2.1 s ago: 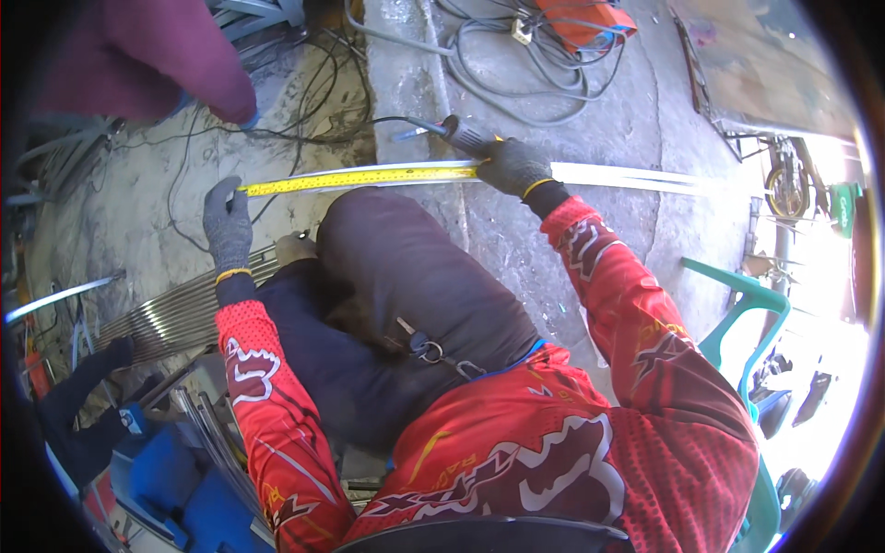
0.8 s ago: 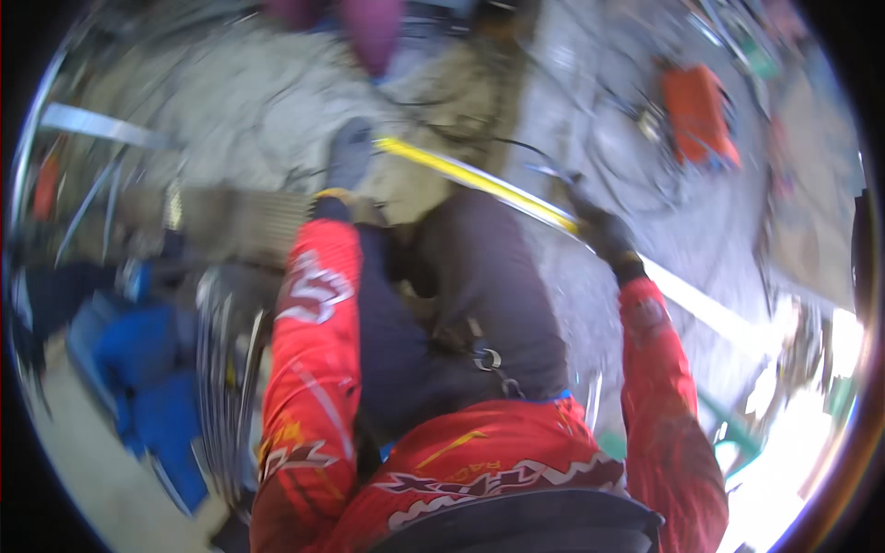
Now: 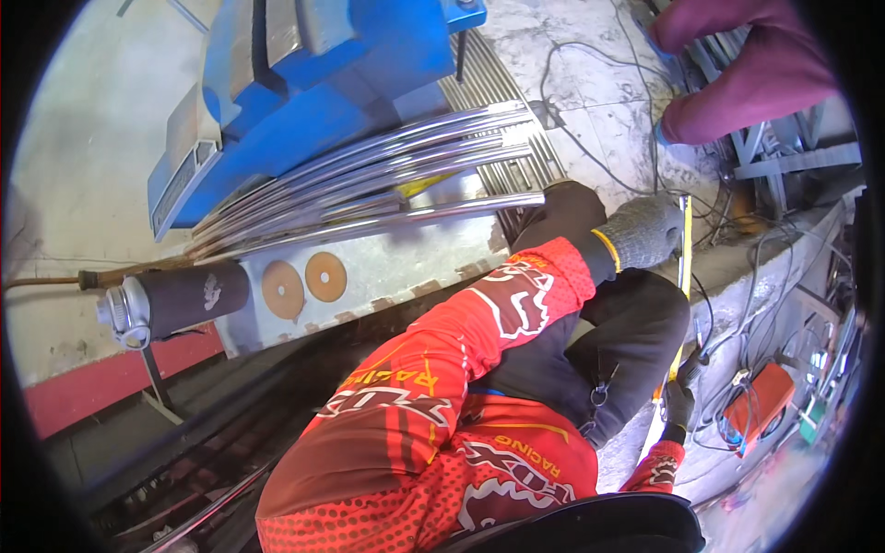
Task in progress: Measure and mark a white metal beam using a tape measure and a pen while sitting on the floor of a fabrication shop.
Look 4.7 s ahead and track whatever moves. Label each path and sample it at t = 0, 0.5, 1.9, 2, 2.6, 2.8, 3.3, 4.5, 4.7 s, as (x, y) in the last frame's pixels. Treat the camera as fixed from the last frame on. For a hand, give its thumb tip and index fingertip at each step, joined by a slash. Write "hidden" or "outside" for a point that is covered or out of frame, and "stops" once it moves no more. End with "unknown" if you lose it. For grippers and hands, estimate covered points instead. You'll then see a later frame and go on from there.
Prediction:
long shiny steel tube: hidden hidden (385, 182) (393, 171) (423, 191) (452, 212) (504, 241) (472, 242) (455, 231)
short steel tube piece: hidden hidden hidden hidden hidden hidden (668, 276) (640, 301) (693, 317)
left hand: (678, 233)/(675, 232) (374, 200)/(381, 177) (469, 164)/(467, 142) (473, 159)/(472, 139) (613, 192)/(612, 180) (635, 223)/(633, 211) (621, 243)/(616, 236) (611, 275)/(623, 259) (594, 245)/(605, 230)
right hand: (673, 380)/(670, 386) (663, 382)/(662, 388) (652, 386)/(663, 385) (682, 364)/(691, 357) (636, 252)/(631, 239) (649, 239)/(638, 228) (710, 289)/(699, 279) (631, 315)/(633, 296) (688, 315)/(689, 308)

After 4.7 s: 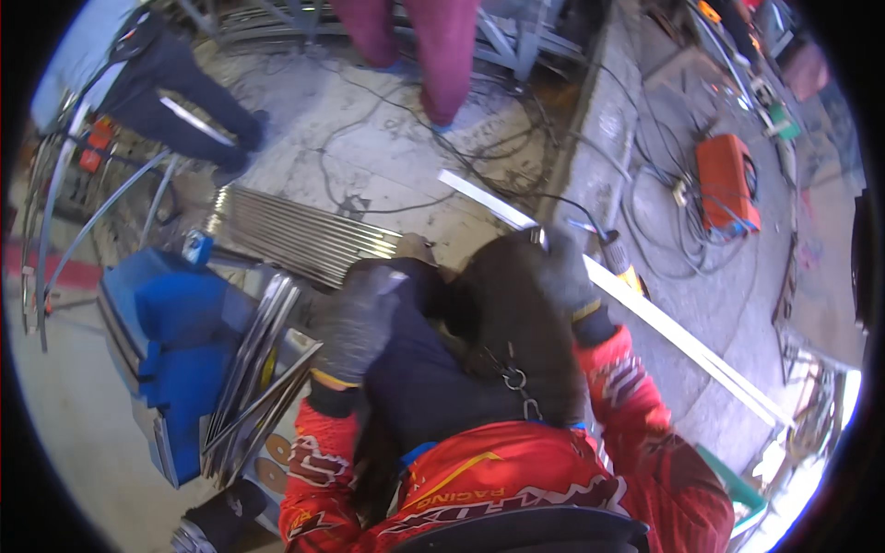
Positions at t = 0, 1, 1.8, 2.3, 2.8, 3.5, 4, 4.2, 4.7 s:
long shiny steel tube: (290, 376) (247, 364) hidden hidden hidden hidden hidden hidden hidden
short steel tube piece: (536, 238) (537, 189) (623, 233) (643, 236) (646, 244) (649, 241) (652, 235) (646, 199) (447, 273)
black grinder power cord: (431, 205) (431, 205) (431, 205) (537, 191) (530, 184) (535, 189) (460, 179) (465, 223) (403, 257)
left hand: (387, 295)/(386, 277) (278, 291)/(267, 274) (493, 189)/(507, 157) (506, 202)/(514, 181) (525, 173)/(514, 151) (522, 212)/(530, 182) (536, 231)/(529, 229) (549, 286)/(544, 282) (541, 344)/(544, 333)
right hand: (528, 244)/(528, 236) (546, 194)/(547, 192) (613, 245)/(607, 242) (629, 266)/(623, 252) (630, 264)/(625, 256) (630, 264)/(623, 252) (635, 252)/(624, 238) (629, 210)/(613, 199) (438, 294)/(438, 276)

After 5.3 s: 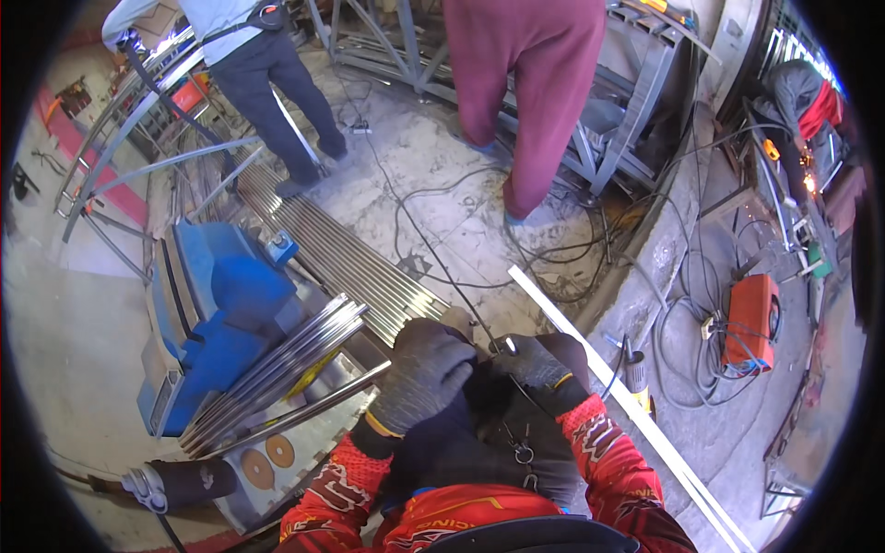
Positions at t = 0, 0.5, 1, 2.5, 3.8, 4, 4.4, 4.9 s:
short steel tube piece: (509, 344) (506, 347) (504, 348) (504, 350) (582, 230) (626, 240) (630, 362) (598, 400)
black grinder power cord: (484, 329) (481, 324) (484, 327) (474, 321) (496, 177) (503, 170) stops
left hand: (471, 370)/(472, 352) (474, 364)/(473, 355) (474, 364)/(474, 355) (476, 363)/(474, 354) (490, 197)/(487, 195) (458, 234)/(456, 235) (407, 345)/(408, 339) (460, 258)/(460, 251)
right hand: (494, 359)/(495, 354) (493, 363)/(498, 354) (492, 365)/(500, 355) (494, 366)/(498, 353) (569, 242)/(563, 236) (619, 255)/(615, 249) (615, 369)/(617, 365) (586, 412)/(589, 403)

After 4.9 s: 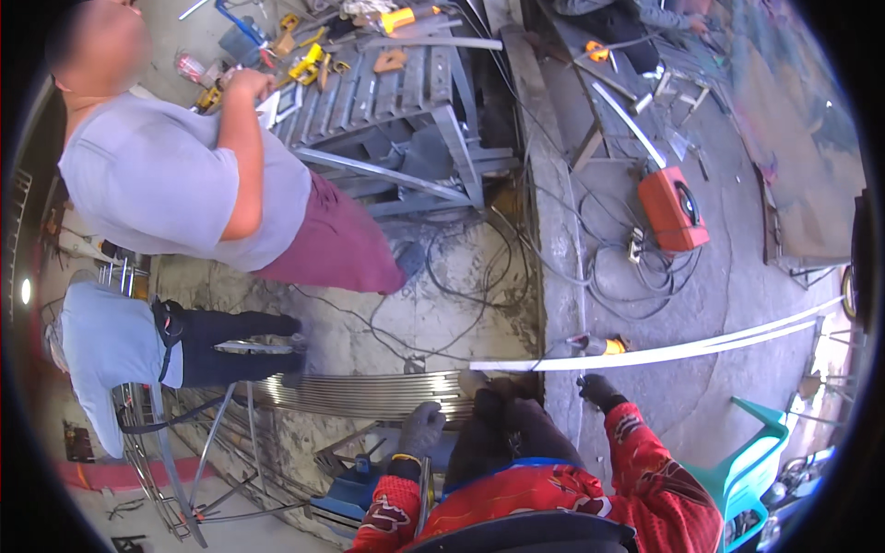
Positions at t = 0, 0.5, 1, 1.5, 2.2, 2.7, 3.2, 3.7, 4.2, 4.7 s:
yellow and black tape measure: (604, 401) (604, 401) (604, 401) (604, 401) (604, 401) (604, 401) (604, 401) (598, 397) (613, 391) (568, 425)
short steel tube piece: (581, 380) (568, 355) (512, 375) (456, 367) (566, 424) hidden hidden hidden hidden hidden
black grinder power cord: (422, 350) (422, 350) (422, 350) (422, 350) (422, 350) (422, 350) (422, 350) (422, 350) (542, 345) (475, 331)
left hand: (442, 416)/(439, 410) (440, 435)/(438, 434) (491, 456)/(487, 448) (440, 360)/(445, 352) (555, 426)/(555, 418) (539, 445)/(531, 437) (426, 509)/(417, 505) (525, 414)/(525, 407) (536, 355)/(531, 351) (466, 346)/(465, 338)
right hand: (578, 394)/(577, 385) (571, 366)/(570, 359) (519, 381)/(518, 378) (471, 376)/(461, 366) (576, 426)/(574, 414) (549, 437)/(538, 432) (586, 391)/(584, 382) (599, 413)/(604, 385) (598, 399)/(611, 381) (583, 417)/(561, 401)

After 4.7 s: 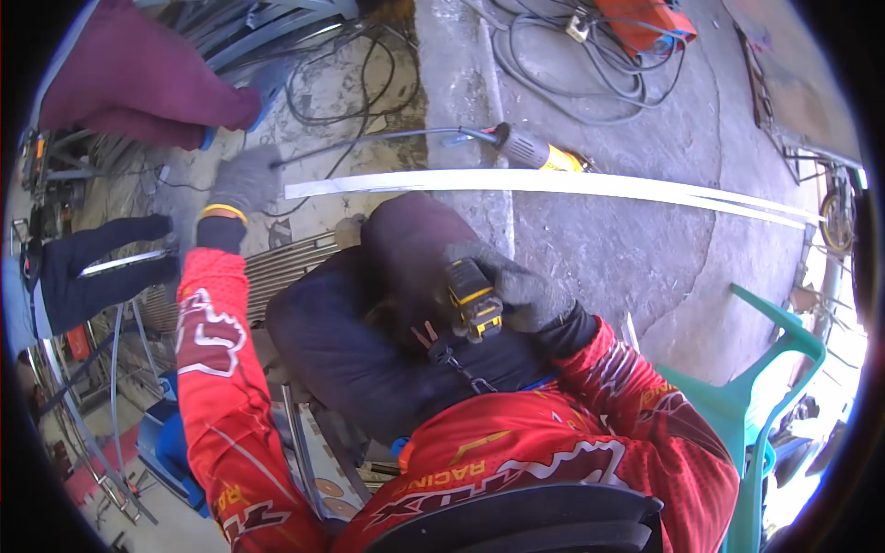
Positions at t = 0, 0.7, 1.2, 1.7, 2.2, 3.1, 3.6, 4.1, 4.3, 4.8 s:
yellow and black tape measure: (473, 300) (463, 263) (484, 292) (538, 187) (542, 182) (545, 176) (510, 185) (560, 180) (565, 179) (568, 180)
black grinder power cord: (311, 153) (243, 180) stops
left hand: (275, 166)/(277, 155) (439, 276)/(433, 265) (442, 294)/(437, 267) (272, 184)/(273, 183) (281, 190)/(282, 186) (283, 192)/(286, 189) (248, 208)/(251, 205) (269, 201)/(271, 194) (273, 201)/(275, 195) (357, 185)/(356, 181)
right hand: (507, 279)/(453, 246) (450, 300)/(456, 222) (499, 304)/(477, 261) (553, 202)/(546, 181) (554, 196)/(541, 168) (558, 188)/(548, 160) (523, 195)/(518, 168) (573, 193)/(566, 159) stops

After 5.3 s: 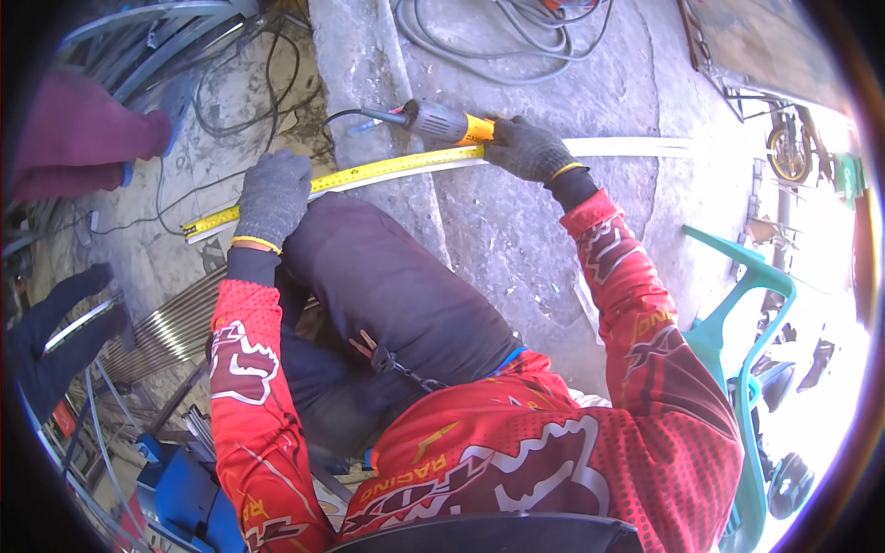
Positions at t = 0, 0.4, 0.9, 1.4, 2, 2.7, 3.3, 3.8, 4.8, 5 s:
marker pen: (368, 126) (368, 126) (368, 126) (368, 126) (368, 126) (400, 91) (433, 271) (455, 185) (429, 182) (432, 186)
left hand: (303, 176)/(299, 176) (334, 169)/(340, 156) (351, 167)/(358, 151) (351, 168)/(355, 157) (357, 159)/(366, 146) (358, 142)/(360, 132) (398, 281)/(397, 264) (175, 269)/(175, 259) (188, 230)/(185, 214) (203, 223)/(201, 205)
right hand: (491, 151)/(496, 131) (491, 151)/(494, 131) (489, 148)/(492, 129) (485, 150)/(492, 137) (469, 111)/(480, 97) (411, 80)/(412, 78) (443, 280)/(424, 265) (444, 168)/(428, 169) (427, 179)/(408, 159) (426, 182)/(410, 165)

